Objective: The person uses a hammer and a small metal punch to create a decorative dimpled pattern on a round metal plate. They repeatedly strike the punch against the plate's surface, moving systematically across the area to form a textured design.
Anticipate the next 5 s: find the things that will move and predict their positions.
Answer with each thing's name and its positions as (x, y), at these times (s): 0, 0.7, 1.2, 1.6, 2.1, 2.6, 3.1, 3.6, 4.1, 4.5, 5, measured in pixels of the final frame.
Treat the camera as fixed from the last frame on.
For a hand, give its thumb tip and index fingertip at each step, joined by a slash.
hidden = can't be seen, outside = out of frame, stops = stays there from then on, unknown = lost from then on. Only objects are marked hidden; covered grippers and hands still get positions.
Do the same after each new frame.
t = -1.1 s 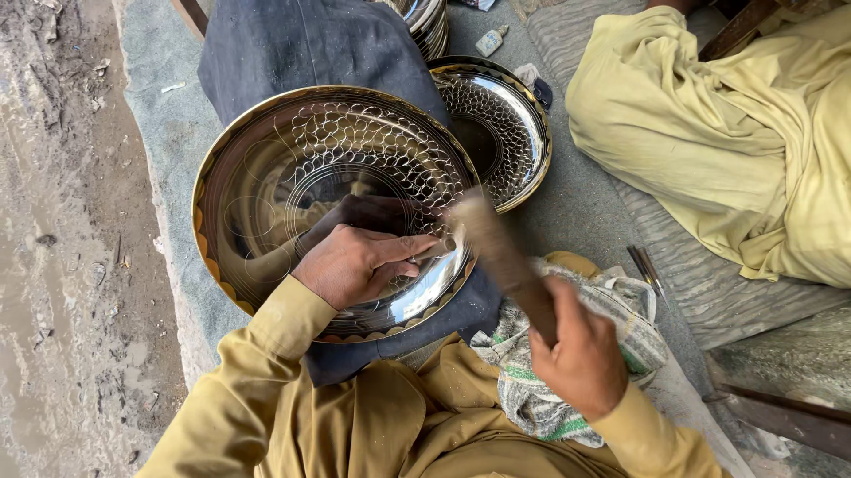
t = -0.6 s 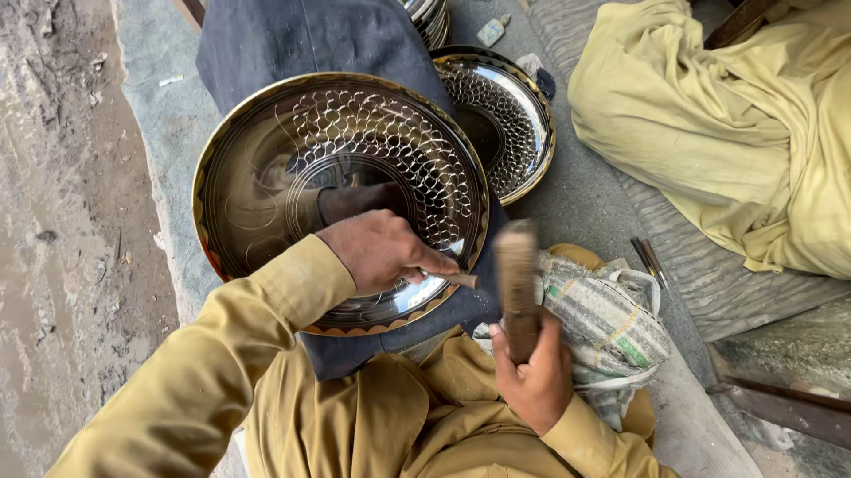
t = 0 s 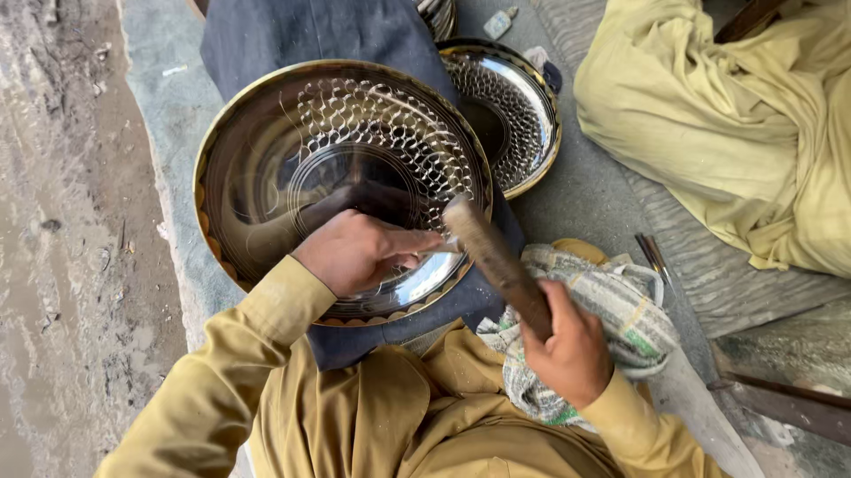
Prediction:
flat wooden mallet stick: (513, 279) (485, 228) (438, 211) (515, 263) (496, 297) (471, 207) (474, 198) (530, 251) (505, 303) (554, 224) (481, 227)
small metal punch: (436, 248) (374, 238) (340, 247) (396, 243) (431, 263) (373, 244) (378, 247) (382, 250) (424, 258) (403, 245) (364, 243)
left hand: (406, 271)/(441, 242) (385, 253)/(374, 226) (380, 258)/(363, 242) (397, 263)/(404, 225) (404, 280)/(441, 255) (380, 263)/(377, 233) (372, 265)/(348, 250) (394, 263)/(393, 230) (404, 278)/(431, 248) (403, 268)/(407, 234) (387, 266)/(377, 241)
right hand: (521, 323)/(531, 292) (532, 247)/(509, 200) (488, 218)/(464, 180) (552, 289)/(541, 230) (512, 328)/(526, 292) (530, 252)/(505, 198) (463, 213)/(435, 177) (572, 265)/(535, 216) (529, 339)/(538, 300) (551, 272)/(571, 239) (531, 254)/(501, 211)

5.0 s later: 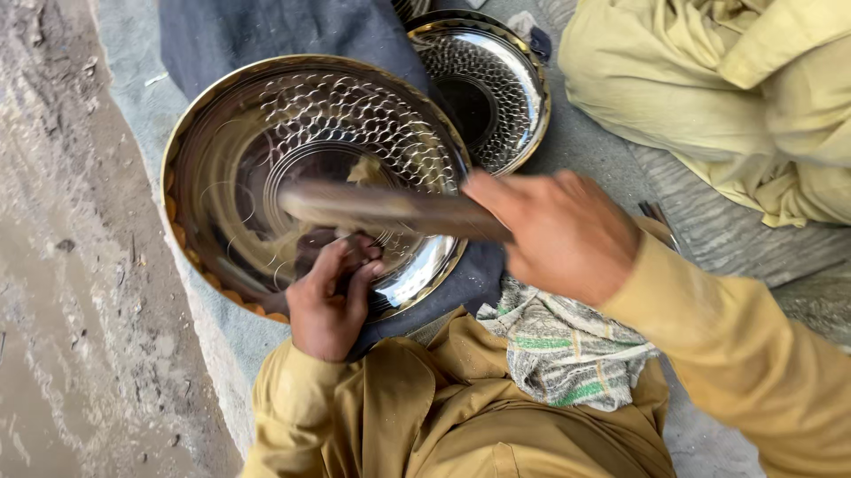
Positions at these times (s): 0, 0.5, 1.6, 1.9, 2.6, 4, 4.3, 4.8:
flat wooden mallet stick: (459, 216) (423, 183) (497, 286) (508, 304) (483, 272) (490, 224) (523, 261) (507, 301)
small metal punch: (344, 243) (340, 250) (427, 266) (432, 290) (408, 256) (396, 244) (414, 263) (434, 291)
left hand: (371, 263)/(357, 239) (368, 268)/(355, 259) (410, 283)/(437, 257) (401, 284)/(445, 277) (393, 279)/(412, 242) (398, 278)/(394, 230) (409, 284)/(421, 245) (405, 304)/(442, 287)
right hand: (514, 239)/(478, 198) (468, 187)/(425, 139) (509, 324)/(522, 286) (496, 320)/(517, 287) (516, 306)/(519, 264) (545, 251)/(517, 197) (535, 311)/(527, 262) (506, 334)/(518, 298)

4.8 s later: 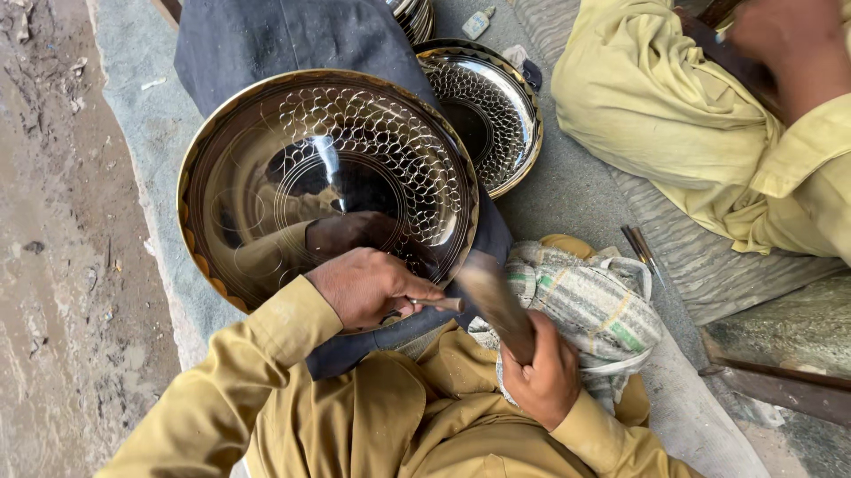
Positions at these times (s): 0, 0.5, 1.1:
flat wooden mallet stick: (505, 316) (539, 294) (447, 204)
small metal punch: (436, 303) (423, 280) (375, 258)
left hand: (407, 313)/(444, 299) (409, 304)/(432, 269) (384, 289)/(374, 254)
right hand: (503, 349)/(516, 313) (523, 330)/(538, 298) (499, 246)/(472, 213)

